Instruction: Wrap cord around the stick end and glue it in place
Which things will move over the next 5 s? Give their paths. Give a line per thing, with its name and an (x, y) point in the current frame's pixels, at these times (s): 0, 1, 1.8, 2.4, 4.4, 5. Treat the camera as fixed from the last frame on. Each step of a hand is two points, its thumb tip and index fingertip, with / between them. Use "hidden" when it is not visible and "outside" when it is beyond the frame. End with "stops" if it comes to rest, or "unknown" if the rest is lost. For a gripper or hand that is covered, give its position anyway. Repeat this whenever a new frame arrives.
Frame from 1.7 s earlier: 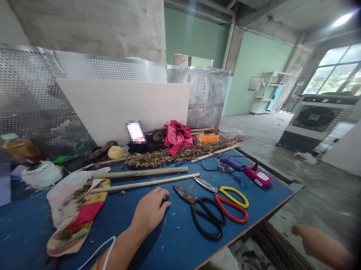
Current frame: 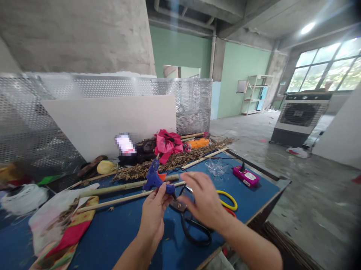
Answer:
blue hot glue gun: (154, 178) (161, 177) (167, 177) (198, 157) (213, 168) (213, 168)
left hand: (169, 184)/(169, 184) (174, 185)/(175, 184) (178, 189)/(180, 188) (184, 193)/(182, 186) outside (129, 202)/(131, 195)
right hand: (182, 193)/(180, 175) (215, 159)/(216, 156) (201, 173)/(200, 172) (198, 174)/(203, 181) (202, 217)/(200, 209) (171, 187)/(171, 192)

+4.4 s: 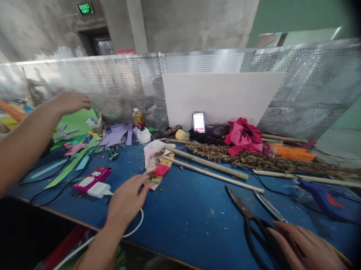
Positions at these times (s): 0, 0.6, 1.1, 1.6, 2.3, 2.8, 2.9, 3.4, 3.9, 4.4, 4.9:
thin pale bamboo stick: (210, 174) (201, 170) (207, 168) (205, 166) (224, 135) (257, 122) (256, 121) (255, 127) (255, 127) hidden hidden
thick greenish bamboo stick: (203, 161) (203, 161) (203, 161) (203, 161) (203, 161) (203, 161) (203, 161) (203, 161) (197, 157) (223, 129) (256, 118)
left hand: (149, 182)/(151, 179) (198, 167)/(200, 162) (205, 169)/(198, 170) (202, 168)/(198, 166) (195, 159)/(194, 150) (200, 173)/(201, 168) (200, 174)/(201, 170) (200, 177)/(203, 172) (203, 178)/(204, 174) (204, 179)/(205, 176) (206, 187)/(207, 184)
right hand: (273, 235)/(271, 224) (235, 178)/(233, 181) (241, 175)/(247, 178) (240, 174)/(245, 175) (261, 158)/(263, 159) (291, 126)/(294, 127) (287, 122)/(292, 122) (265, 114)/(270, 112) (217, 167)/(218, 167) (251, 138)/(249, 135) (272, 118)/(273, 116)

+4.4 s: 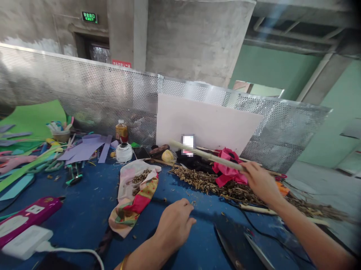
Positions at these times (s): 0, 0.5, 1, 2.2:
thick greenish bamboo stick: (217, 160) (243, 150) (234, 154) (259, 172)
left hand: (194, 220)/(195, 215) (196, 231)/(197, 226) (197, 234)/(195, 231) (183, 207)/(182, 201)
right hand: (242, 171)/(240, 167) (256, 152)/(256, 149) (237, 155)/(238, 153) unknown

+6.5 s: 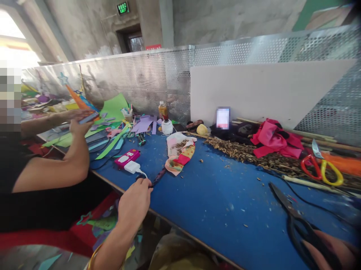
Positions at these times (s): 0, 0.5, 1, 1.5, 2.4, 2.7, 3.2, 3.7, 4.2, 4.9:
dark ribbon strip: (158, 178) (161, 173) (196, 193) (257, 180) (237, 172) (242, 173) (242, 173) (245, 173) (248, 170) (250, 180)
left hand: (148, 188)/(150, 188) (156, 177)/(159, 181) (196, 174)/(194, 176) (252, 175)/(246, 178) (242, 167)/(244, 174) (245, 170)/(247, 178) (245, 172)/(241, 179) (242, 173)/(245, 176) (243, 169)/(238, 176) (252, 177)/(250, 181)

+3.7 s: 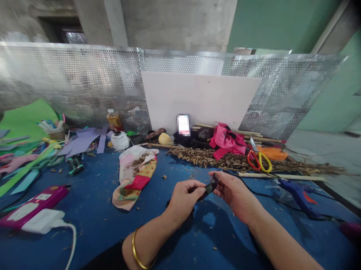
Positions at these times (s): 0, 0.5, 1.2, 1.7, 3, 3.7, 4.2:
dark ribbon strip: (209, 187) (211, 184) (215, 196) (211, 188) (202, 191) (211, 186) (215, 186)
left hand: (206, 189)/(210, 192) (206, 185)/(204, 193) (216, 194)/(215, 196) (213, 190)/(213, 198) (202, 182)/(200, 192) (214, 195)/(212, 179) (211, 189)/(208, 199)
right hand: (215, 174)/(210, 175) (227, 168)/(228, 166) (219, 173)/(218, 172) (220, 172)/(218, 172) (222, 172)/(220, 173) (228, 170)/(226, 170) (232, 167)/(231, 168)

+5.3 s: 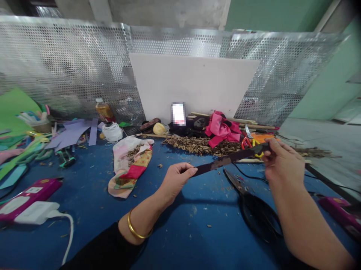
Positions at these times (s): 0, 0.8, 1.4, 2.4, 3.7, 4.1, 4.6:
dark ribbon strip: (226, 160) (227, 155) (197, 167) (202, 179) (203, 178) (203, 181) (205, 174)
left hand: (200, 168)/(195, 175) (183, 157)/(180, 162) (164, 153)/(164, 145) (203, 172)/(201, 178) (208, 176)/(205, 183) (204, 181)/(203, 188) (192, 167)/(192, 169)
right hand: (268, 140)/(272, 142) (284, 140)/(287, 144) (235, 148)/(232, 146) (222, 156)/(219, 155) (224, 157)/(221, 155) (205, 173)/(197, 170) (203, 169)/(203, 173)

